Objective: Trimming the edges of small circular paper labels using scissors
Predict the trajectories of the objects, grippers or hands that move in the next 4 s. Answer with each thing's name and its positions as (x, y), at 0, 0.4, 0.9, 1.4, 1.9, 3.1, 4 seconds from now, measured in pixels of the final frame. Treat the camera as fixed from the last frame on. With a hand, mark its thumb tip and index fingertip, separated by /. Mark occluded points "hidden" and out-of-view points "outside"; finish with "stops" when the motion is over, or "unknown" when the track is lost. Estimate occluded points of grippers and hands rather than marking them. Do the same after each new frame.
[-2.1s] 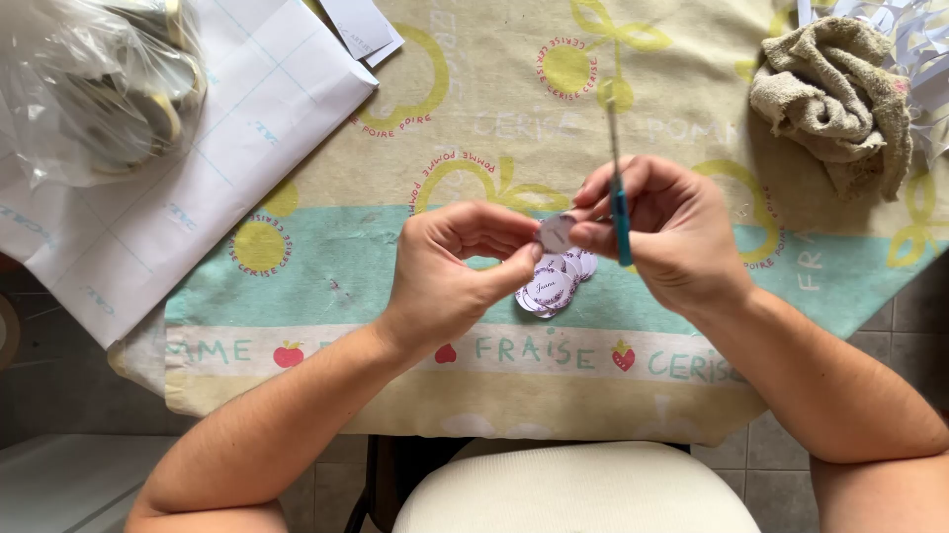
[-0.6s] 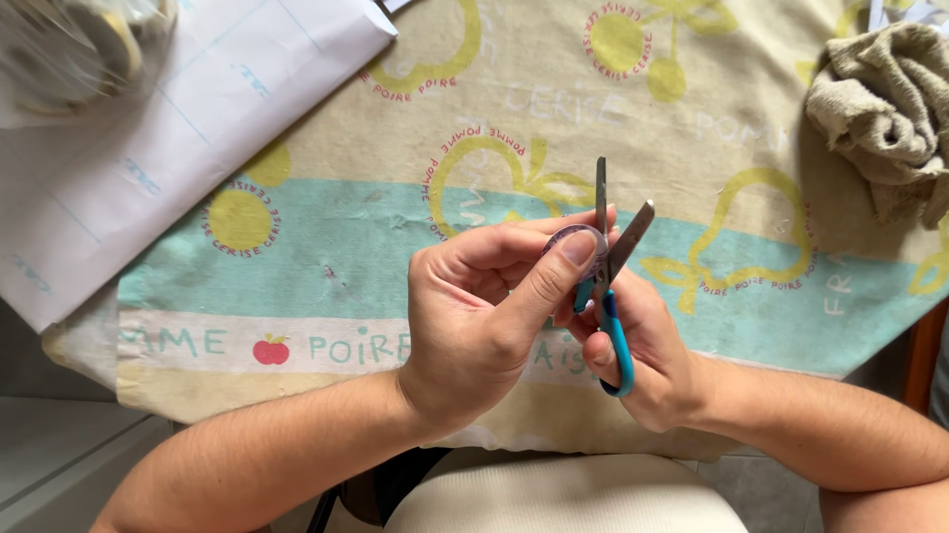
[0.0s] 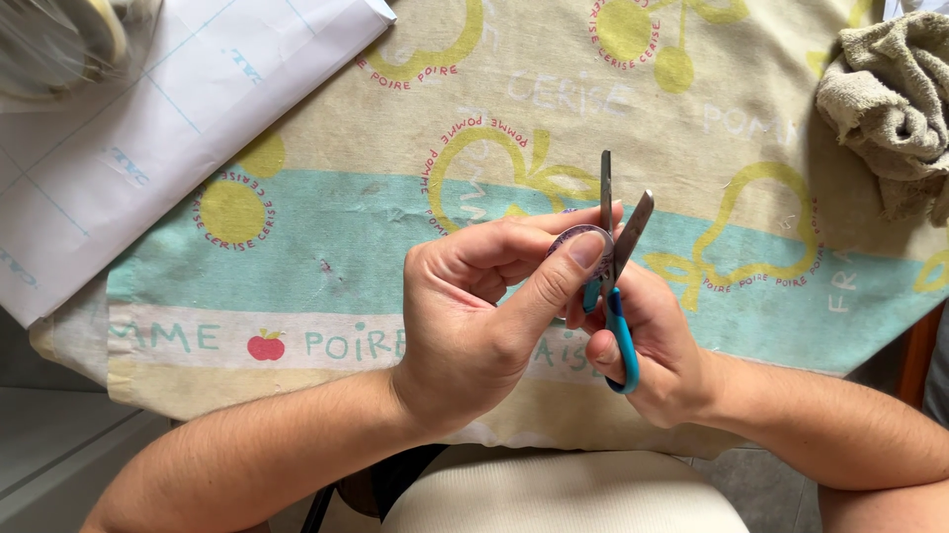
teal-handled scissors: (609, 278) (612, 283) (611, 283) (615, 289) (616, 291) (665, 255) (719, 133)
round purple-edged paper label: (581, 252) (583, 253) (581, 257) (584, 264) (584, 265) (579, 253) (517, 168)
left hand: (589, 251)/(592, 277) (592, 251)/(595, 271) (588, 252)/(586, 300) (590, 264)/(593, 283) (595, 263)/(592, 299) (590, 259)/(584, 260) (583, 311)/(593, 278)
right hand: (603, 343)/(586, 327) (607, 349)/(582, 322) (606, 353)/(588, 335) (611, 357)/(605, 344) (615, 365)/(592, 330) (678, 324)/(644, 318) (681, 180)/(662, 219)

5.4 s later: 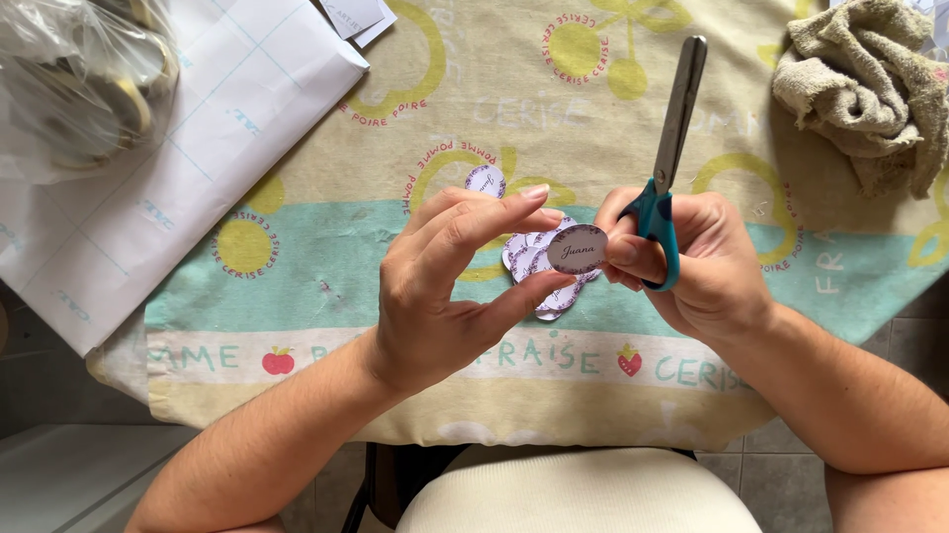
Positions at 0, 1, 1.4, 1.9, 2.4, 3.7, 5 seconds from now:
teal-handled scissors: (661, 185) (644, 194) (611, 235) (572, 282) stops
round purple-edged paper label: (577, 249) (585, 247) (557, 257) (511, 269) (506, 265) (497, 271) (495, 274)
left hand: (569, 267)/(535, 201) (557, 262)/(553, 197) (558, 261)/(560, 253) (524, 268)/(525, 278) (522, 267)/(525, 278) (514, 271)/(514, 271) (519, 276)/(520, 272)
right hand: (616, 249)/(615, 260) (602, 256)/(624, 263) (564, 284)/(580, 288) (574, 350)/(553, 327) (570, 349)/(549, 319) (569, 353)/(582, 342) (573, 353)/(576, 336)

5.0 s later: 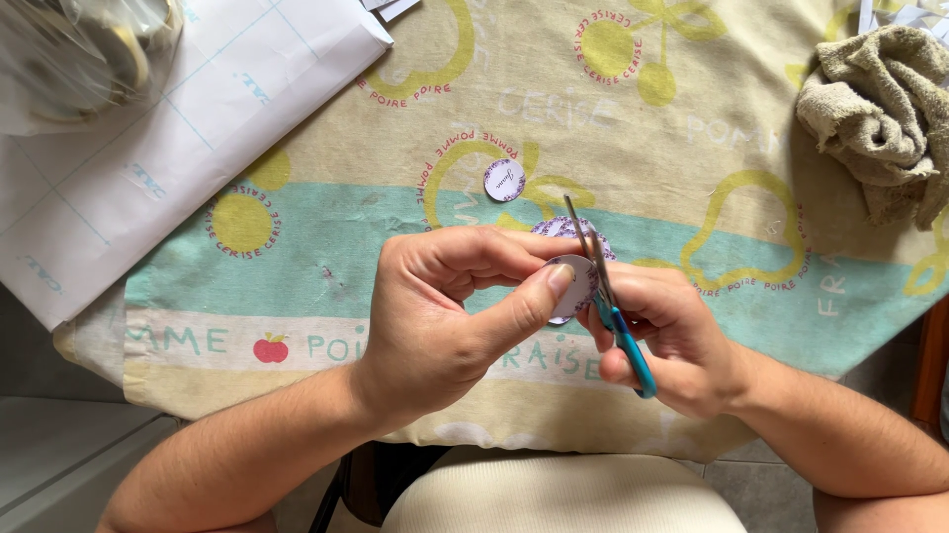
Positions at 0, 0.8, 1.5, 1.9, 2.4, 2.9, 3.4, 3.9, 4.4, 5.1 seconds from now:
teal-handled scissors: (603, 296) (632, 282) (593, 138) (696, 53) (666, 115) (611, 207) (669, 186) (749, 120) (640, 158) (664, 130)
round purple-edged paper label: (568, 284) (569, 280) (567, 186) (565, 177) (565, 177) (565, 177) (565, 177) (565, 177) (565, 177) hidden
round purple-edged paper label: hidden hidden hidden hidden hidden (580, 270) (601, 222) (595, 232) (579, 213) (543, 169)
left hand: (563, 283)/(563, 279) (563, 276)/(565, 280) (505, 172)/(497, 143) (552, 223)/(510, 259) (578, 326)/(580, 276) (624, 293)/(619, 258) (606, 253)/(605, 220) (614, 264)/(604, 215) (608, 252)/(593, 201) (572, 316)/(570, 271)
right hand: (611, 368)/(602, 347) (639, 339)/(632, 335) (575, 179)/(597, 179) (659, 110)/(668, 97) (644, 170)/(652, 166) (605, 262)/(616, 260) (625, 245)/(639, 237) (697, 184)/(676, 183) (604, 219)/(616, 209) (636, 188)/(638, 183)

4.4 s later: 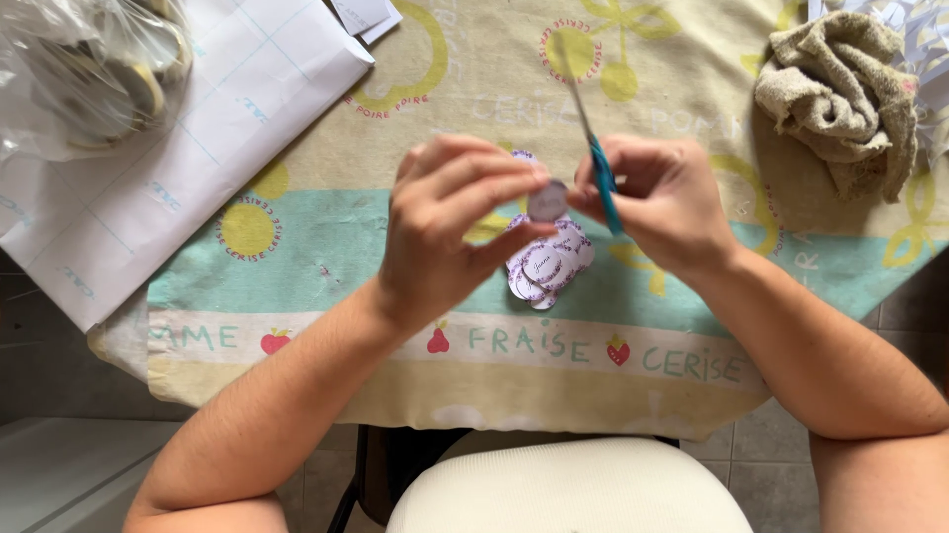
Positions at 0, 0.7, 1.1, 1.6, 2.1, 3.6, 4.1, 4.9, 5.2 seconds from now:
teal-handled scissors: (593, 145) (616, 120) (570, 183) (599, 155) (596, 153) (552, 255) (555, 260) (561, 270) (561, 271)
round purple-edged paper label: (547, 200) (516, 165) stops
round purple-edged paper label: hidden hidden (546, 235) (553, 227) (560, 210) (515, 245) (517, 254) (509, 263) (507, 269)
left hand: (562, 227)/(545, 182) (549, 297)/(543, 254) (559, 238)/(555, 232) (551, 234)/(556, 177) (564, 240)/(520, 198) (519, 240)/(526, 241) (522, 251)/(529, 252) (517, 259)/(507, 266) (517, 270)/(508, 274)
right hand: (567, 202)/(576, 193) (596, 173)/(598, 169) (564, 225)/(581, 229) (586, 214)/(585, 212) (578, 212)/(591, 208) (554, 313)/(547, 301) (562, 323)/(559, 306) (569, 327)/(582, 315) (573, 334)/(599, 315)

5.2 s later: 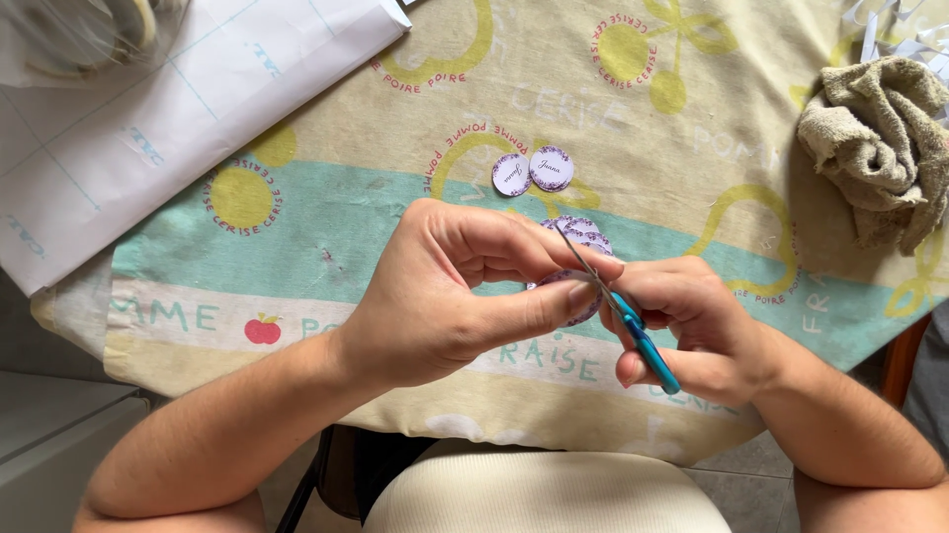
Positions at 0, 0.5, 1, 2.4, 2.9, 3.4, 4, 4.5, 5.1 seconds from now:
teal-handled scissors: (609, 298) (616, 296) (609, 300) (860, 91) (807, 108) (759, 134) (685, 199) (686, 200) (673, 208)
round purple-edged paper label: (568, 295) (570, 292) (572, 298) (510, 176) stops
round purple-edged paper label: hidden hidden hidden (587, 289) (584, 283) (603, 285) (614, 246) (615, 246) (609, 254)
left hand: (589, 302)/(576, 304) (588, 297)/(563, 304) (591, 299)/(588, 304) (542, 156)/(529, 138) (573, 324)/(585, 281) (613, 292)/(621, 272) (602, 287)/(596, 202) (611, 278)/(598, 206) (615, 274)/(610, 234)
right hand: (624, 372)/(640, 348) (624, 373)/(622, 339) (623, 375)/(580, 255) (809, 123)/(756, 175) (750, 150)/(721, 196) (712, 179)/(693, 210) (638, 253)/(660, 262) (642, 254)/(662, 263) (632, 258)/(640, 269)

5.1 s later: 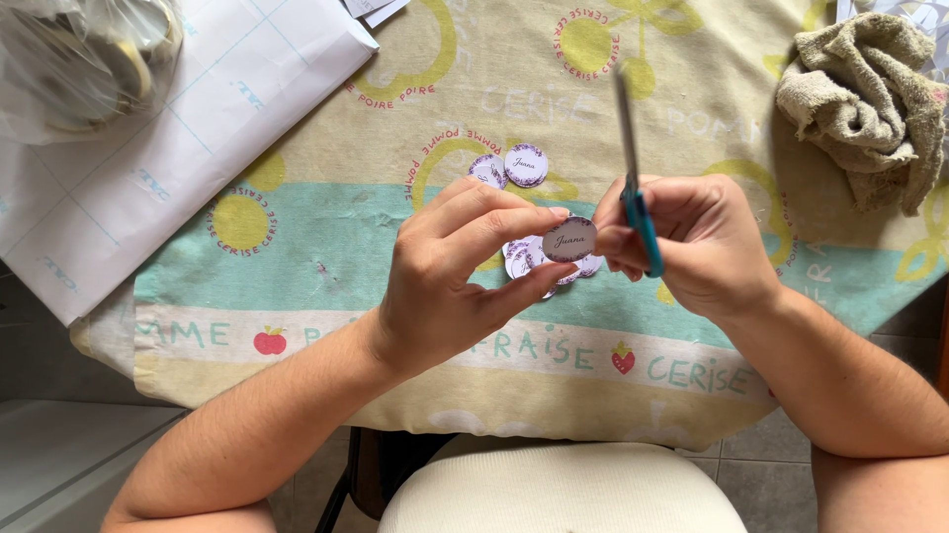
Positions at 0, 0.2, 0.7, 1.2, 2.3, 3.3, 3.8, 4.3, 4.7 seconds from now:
teal-handled scissors: (633, 188) (678, 137) (635, 179) (623, 195) (565, 263) (568, 268) (569, 267) (754, 90) (745, 100)
round purple-edged paper label: (569, 238) (568, 239) (569, 240) (562, 233) (519, 242) (521, 256) (519, 255) (482, 174) (482, 162)
left hand: (574, 256)/(560, 218) (574, 256)/(558, 221) (573, 256)/(556, 222) (567, 248)/(567, 248) (533, 248)/(526, 282) (536, 263)/(533, 280) (534, 262)/(527, 271) (502, 189)/(460, 206) (569, 288)/(572, 238)
right hand: (598, 241)/(610, 250) (629, 193)/(628, 209) (604, 233)/(603, 232) (590, 242)/(603, 248) (558, 323)/(552, 312) (572, 336)/(568, 315) (570, 331)/(582, 324) (741, 140)/(690, 197) (714, 153)/(683, 206)

